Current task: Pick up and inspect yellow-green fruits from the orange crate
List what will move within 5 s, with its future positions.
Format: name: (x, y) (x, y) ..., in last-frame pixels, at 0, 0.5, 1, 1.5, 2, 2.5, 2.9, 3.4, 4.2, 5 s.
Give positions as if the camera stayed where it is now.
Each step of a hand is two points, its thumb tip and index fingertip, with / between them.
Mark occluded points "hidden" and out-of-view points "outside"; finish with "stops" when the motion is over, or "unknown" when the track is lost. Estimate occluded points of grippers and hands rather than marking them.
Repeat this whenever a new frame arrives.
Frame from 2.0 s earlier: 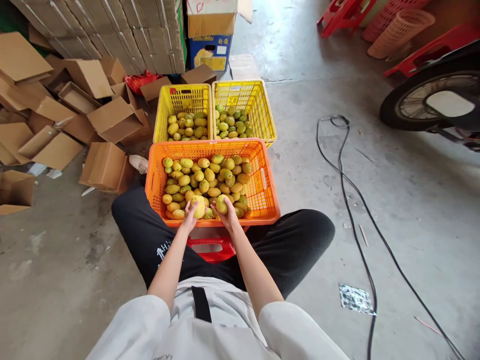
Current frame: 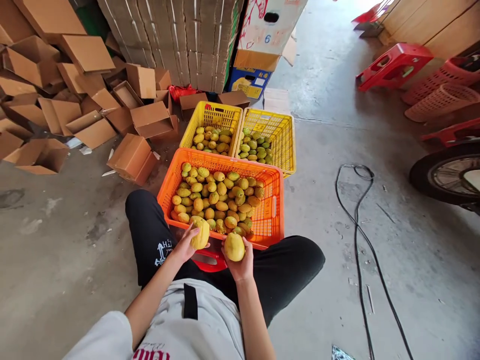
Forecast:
round yellow-green mango: (234, 247) (229, 240) stops
left hand: (199, 227)/(200, 224) (195, 218)/(204, 226) (196, 223)/(201, 221) (198, 222)/(201, 221) (194, 220)/(199, 219) (194, 220)/(200, 219) (194, 222)/(196, 219) (196, 221)/(202, 224) (197, 222)/(204, 225) (204, 225)/(202, 225)
right hand: (240, 234)/(231, 234) (234, 230)/(227, 228) (234, 231)/(226, 231) (227, 230)/(222, 230) (227, 232)/(226, 230) (228, 231)/(222, 230) (229, 230)/(223, 231) (232, 229)/(223, 228) (231, 228)/(225, 231) (229, 229)/(228, 231)

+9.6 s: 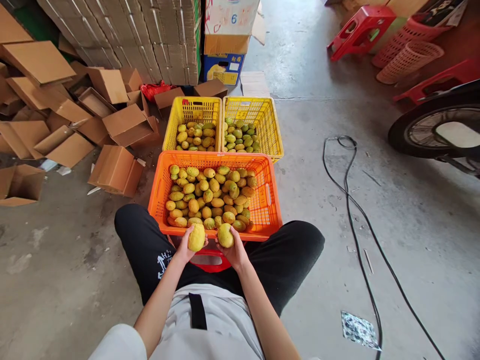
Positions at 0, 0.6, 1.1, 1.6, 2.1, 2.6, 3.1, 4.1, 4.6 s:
left hand: (194, 226)/(201, 229) (192, 225)/(198, 225) (194, 224)/(202, 224) (195, 225)/(201, 225) (193, 225)/(199, 224) (190, 222)/(198, 224) (186, 220)/(199, 222) (188, 224)/(197, 221) (199, 227)/(199, 227)

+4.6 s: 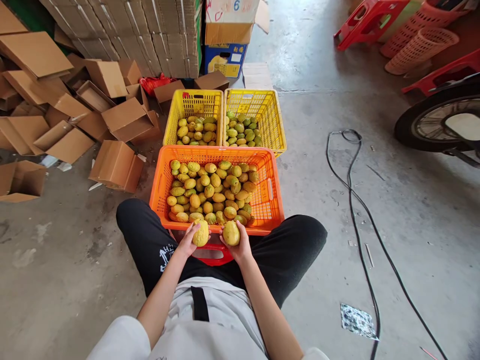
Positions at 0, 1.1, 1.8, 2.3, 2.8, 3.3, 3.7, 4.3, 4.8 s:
left hand: (200, 222)/(200, 222) (202, 223)/(202, 221) (193, 217)/(201, 218) (196, 218)/(203, 220) (195, 220)/(200, 219) (192, 217)/(206, 220) stops

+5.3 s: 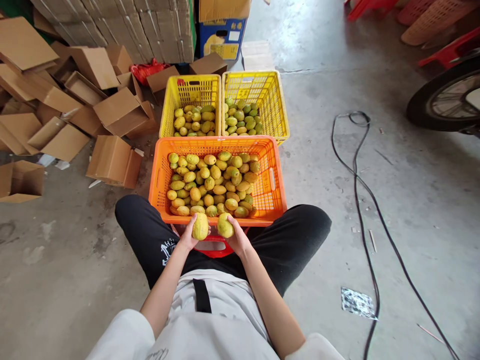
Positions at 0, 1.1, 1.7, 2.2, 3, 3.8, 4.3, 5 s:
wrinkled yellow mango: (200, 226) (197, 224) (201, 227) (199, 227) (201, 225) (196, 135) (201, 121) (201, 121)
round yellow-green mango: (225, 226) (228, 225) (226, 226) (230, 226) (244, 158) hidden hidden hidden
left hand: (197, 212)/(205, 217) (192, 213)/(202, 214) (202, 216)/(205, 217) (196, 213)/(207, 215) (192, 214)/(204, 215) (185, 139)/(188, 136) (180, 185)/(181, 177) (185, 191)/(182, 185)
right hand: (225, 215)/(223, 215) (231, 214)/(225, 212) (225, 216)/(223, 217) (232, 216)/(223, 214) (254, 157)/(242, 151) (218, 216)/(217, 218) (218, 216)/(218, 220) (218, 218)/(218, 222)

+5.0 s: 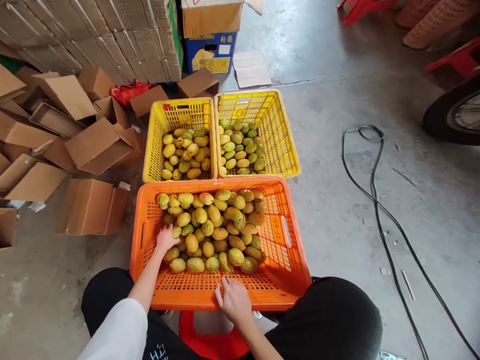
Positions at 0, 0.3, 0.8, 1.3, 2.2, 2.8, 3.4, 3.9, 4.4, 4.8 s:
pale yellow-green mango: (175, 232) (191, 263) (197, 273) (197, 274) (193, 269) (189, 300) (189, 295) (193, 298) (192, 292) (190, 285)
small green mango: hidden hidden hidden hidden (244, 246) (239, 300) (239, 294) stops
left hand: (177, 239)/(173, 229) (193, 267)/(189, 255) (203, 276)/(194, 261) (202, 278)/(193, 262) (200, 273)/(190, 259) (185, 286)/(186, 275) (191, 286)/(192, 275) (194, 284)/(195, 278) (191, 275)/(194, 272) (180, 269)/(196, 267)
right hand: (219, 284)/(219, 288) (217, 282)/(218, 284) (229, 253)/(228, 248) (256, 209)/(257, 202) (237, 255)/(242, 238) (236, 298)/(238, 279) (238, 279)/(234, 277) (235, 285)/(233, 279) stops

